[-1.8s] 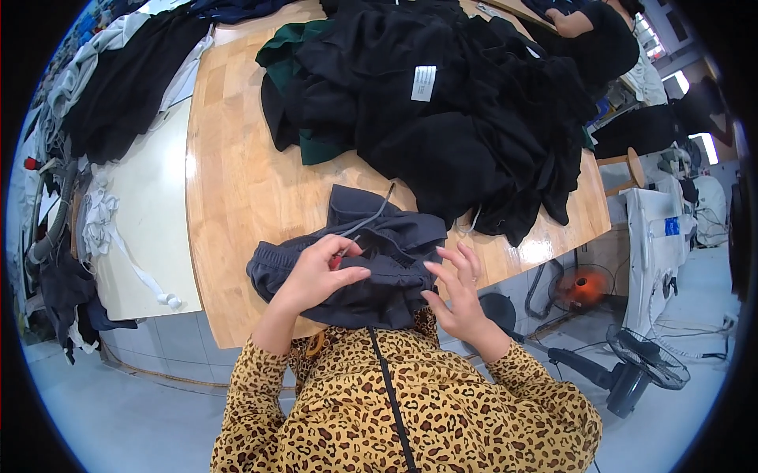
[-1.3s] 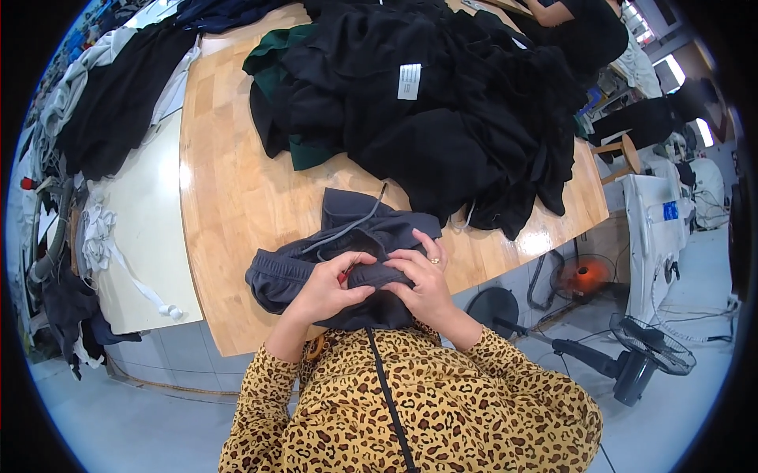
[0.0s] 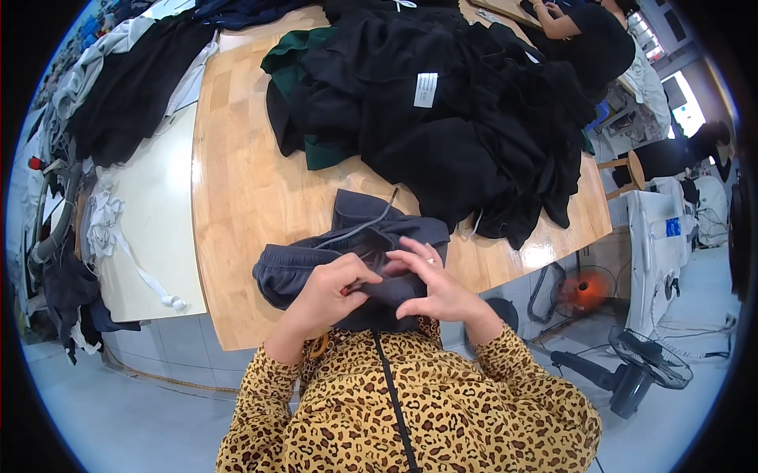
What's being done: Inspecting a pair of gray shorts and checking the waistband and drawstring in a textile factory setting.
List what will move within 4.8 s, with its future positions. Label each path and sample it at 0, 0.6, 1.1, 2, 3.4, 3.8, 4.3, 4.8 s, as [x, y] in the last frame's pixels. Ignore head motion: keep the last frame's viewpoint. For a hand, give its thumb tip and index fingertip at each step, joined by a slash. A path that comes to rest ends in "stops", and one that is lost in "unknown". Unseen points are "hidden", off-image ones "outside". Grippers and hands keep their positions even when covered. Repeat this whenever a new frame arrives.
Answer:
red thread snips: [351, 289] [341, 323] [341, 324] [356, 322] [356, 312] [360, 318] [376, 307] [374, 289]
left hand: [367, 294]/[373, 277] [337, 295]/[342, 292] [337, 297]/[343, 295] [357, 298]/[353, 296] [357, 292]/[356, 284] [363, 294]/[362, 289] [393, 297]/[389, 284] [392, 291]/[388, 260]
right hand: [392, 310]/[390, 274] [419, 293]/[419, 289] [425, 291]/[422, 289] [416, 290]/[426, 294] [409, 296]/[409, 296] [409, 280]/[413, 283] [405, 266]/[408, 258] [398, 283]/[397, 273]

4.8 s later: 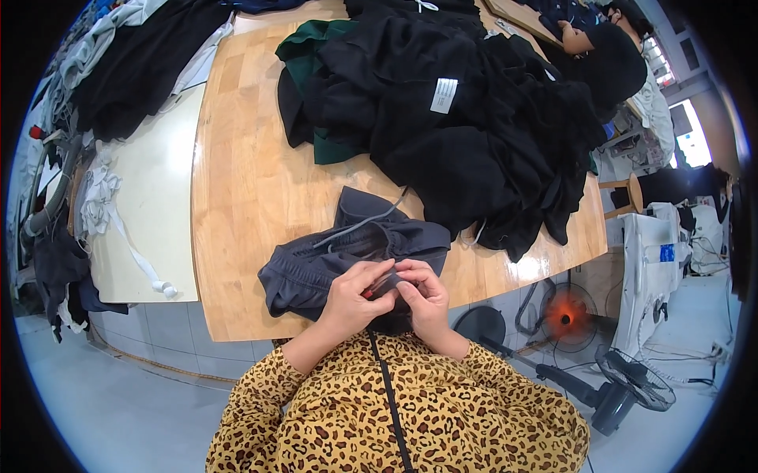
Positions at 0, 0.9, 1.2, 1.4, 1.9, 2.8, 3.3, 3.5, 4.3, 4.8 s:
red thread snips: [374, 290] [352, 278] [355, 288] [359, 290] [363, 281] [366, 262] [371, 261] [367, 273] [372, 261] [364, 257]
left hand: [392, 293]/[390, 262] [372, 290]/[369, 267] [373, 299]/[378, 270] [377, 302]/[389, 263] [380, 295]/[389, 263] [385, 271]/[384, 271] stops
right hand: [399, 286]/[398, 275] [396, 281]/[389, 270] [391, 294]/[382, 266] [382, 308]/[374, 282] [387, 294]/[388, 284] [384, 291]/[391, 284] stops

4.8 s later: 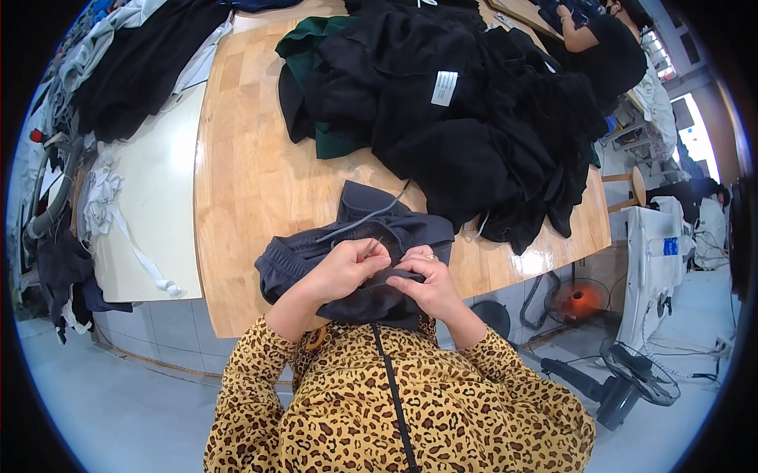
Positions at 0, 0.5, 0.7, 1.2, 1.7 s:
red thread snips: [367, 251] [379, 271] stops
left hand: [389, 263]/[385, 265] [380, 287]/[386, 258] [381, 287]/[386, 263] [386, 283]/[391, 262] [381, 281]/[385, 262]

